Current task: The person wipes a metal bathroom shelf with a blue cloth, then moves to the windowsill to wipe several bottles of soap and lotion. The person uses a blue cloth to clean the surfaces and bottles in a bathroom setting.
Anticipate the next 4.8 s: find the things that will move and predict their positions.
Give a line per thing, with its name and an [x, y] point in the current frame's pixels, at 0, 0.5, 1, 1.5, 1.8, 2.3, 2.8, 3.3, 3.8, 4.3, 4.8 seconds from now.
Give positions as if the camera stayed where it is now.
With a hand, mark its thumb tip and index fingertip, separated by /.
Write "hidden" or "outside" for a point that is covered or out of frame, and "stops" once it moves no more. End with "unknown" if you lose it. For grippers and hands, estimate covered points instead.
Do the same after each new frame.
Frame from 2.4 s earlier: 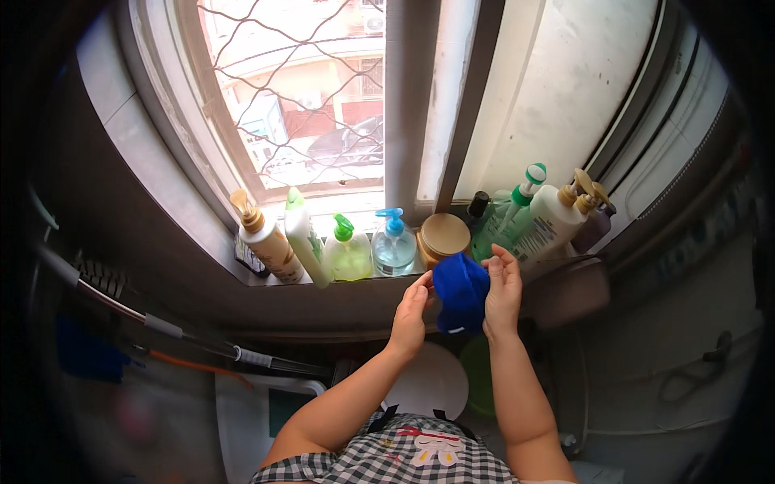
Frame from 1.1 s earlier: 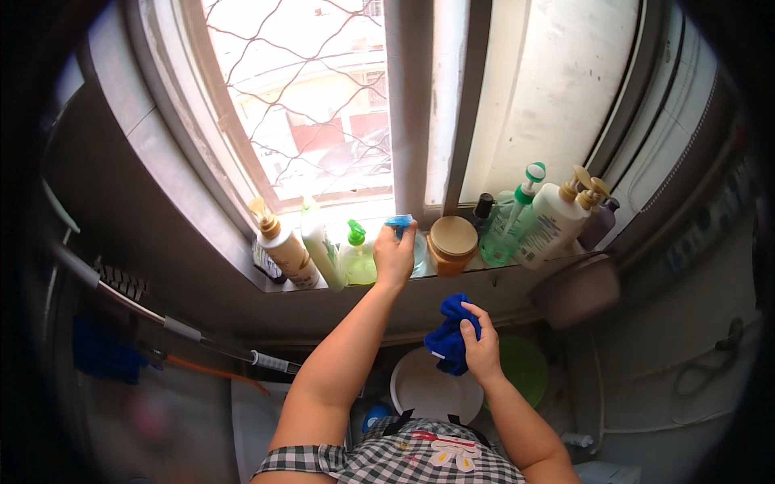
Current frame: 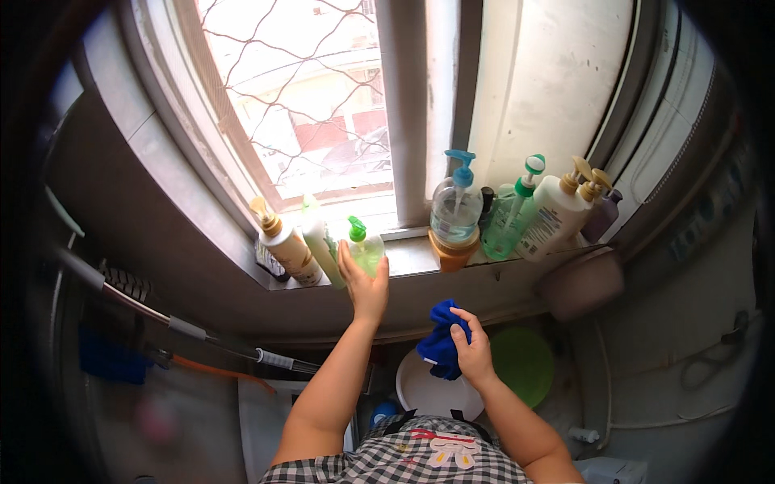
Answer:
blue cloth: [442, 340] [445, 349] [441, 309] [406, 307] [445, 308] [422, 310] [455, 299] [440, 324] [441, 363] [451, 372] [444, 312]
yellow-green soap bottle with green pump: [364, 252] [368, 250] [396, 285] [392, 314] [407, 320] [405, 327] [402, 317] [398, 316] [416, 319] [420, 338] [414, 338]
left hand: [382, 258]/[342, 241] [379, 235]/[357, 223] [386, 273]/[380, 252] [396, 308]/[389, 283] [395, 315]/[393, 287] [409, 317]/[403, 292] [379, 303]/[374, 278] [371, 297]/[363, 278] [371, 306]/[380, 279] [418, 375]/[399, 287] [418, 358]/[408, 299]
right hand: [453, 326]/[454, 312] [459, 334]/[458, 319] [455, 303]/[460, 279] [416, 308]/[409, 282] [449, 292]/[444, 276] [431, 317]/[423, 295] [465, 299]/[462, 275] [445, 323]/[446, 302] [459, 321]/[449, 308] [459, 318]/[441, 318] [443, 322]/[438, 295]

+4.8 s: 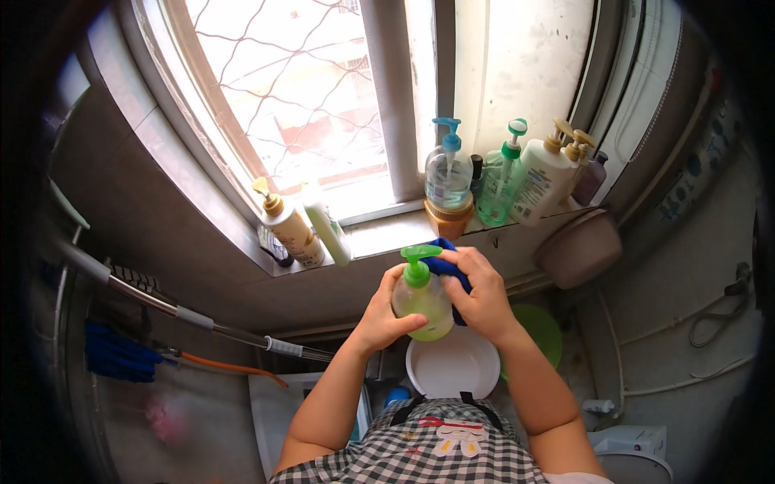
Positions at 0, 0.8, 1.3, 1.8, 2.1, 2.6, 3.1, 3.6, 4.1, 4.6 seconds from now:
blue cloth: [448, 269] [430, 294] [453, 287] [420, 305] [449, 289] [451, 287] [449, 286] [444, 288] stops
yellow-green soap bottle with green pump: [421, 300] [419, 300] [421, 311] [409, 304] [417, 318] [419, 317] [417, 312] stops
left hand: [427, 319]/[412, 265] [431, 310]/[410, 264] [415, 319]/[414, 272] [415, 309]/[404, 269] [402, 325]/[415, 275] [398, 325]/[419, 274] [392, 319]/[417, 272] [383, 316]/[416, 273] stops
right hand: [449, 279]/[441, 252] [441, 310]/[429, 290] [455, 286]/[445, 271] [431, 325]/[419, 307] [457, 296]/[444, 278] [457, 294]/[446, 276] [455, 295]/[444, 274] [451, 301]/[437, 277] [448, 305]/[436, 280] [449, 309]/[435, 285]

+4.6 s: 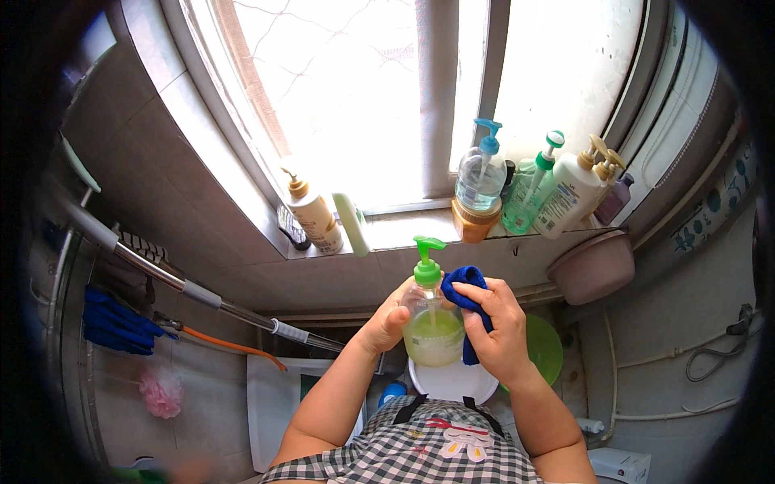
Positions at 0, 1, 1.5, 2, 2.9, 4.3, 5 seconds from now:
blue cloth: [466, 296] [461, 296] [461, 299] [439, 310] [464, 284] [446, 311] [472, 291]
yellow-green soap bottle with green pump: [432, 315] [428, 315] [428, 315] [425, 293] [431, 298] [413, 296] [442, 295]
left hand: [405, 311]/[441, 275] [394, 309]/[439, 274] [395, 305]/[438, 273] [403, 281]/[425, 270] [405, 275]/[437, 274] [371, 274]/[426, 271] [424, 294]/[434, 262]
right hand: [470, 313]/[460, 287] [466, 314]/[456, 287] [465, 315]/[458, 289] [442, 334]/[429, 316] [467, 288]/[461, 265] [454, 320]/[447, 303] [477, 288]/[473, 270]

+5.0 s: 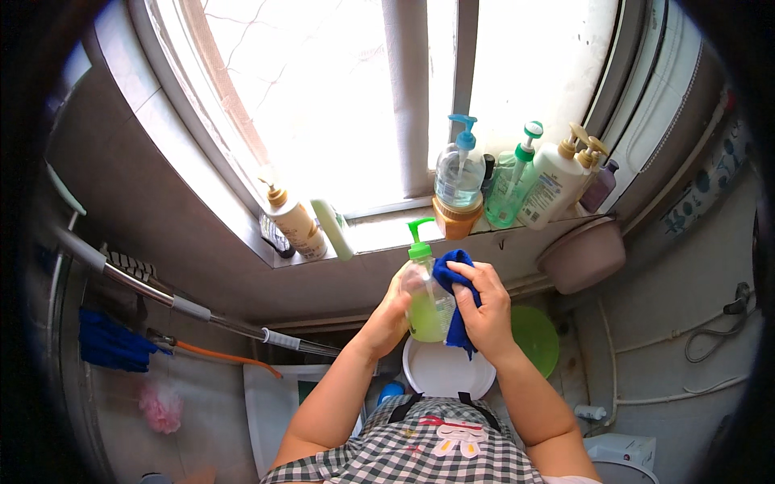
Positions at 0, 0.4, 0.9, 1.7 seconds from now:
blue cloth: [455, 288] [472, 280] [447, 284] [433, 277]
left hand: [407, 294]/[417, 261] [432, 317]/[404, 255] [434, 312]/[410, 258] [439, 318]/[406, 255]
right hand: [460, 285]/[455, 267] [478, 268]/[473, 251] [455, 295]/[447, 279] [443, 297]/[434, 278]

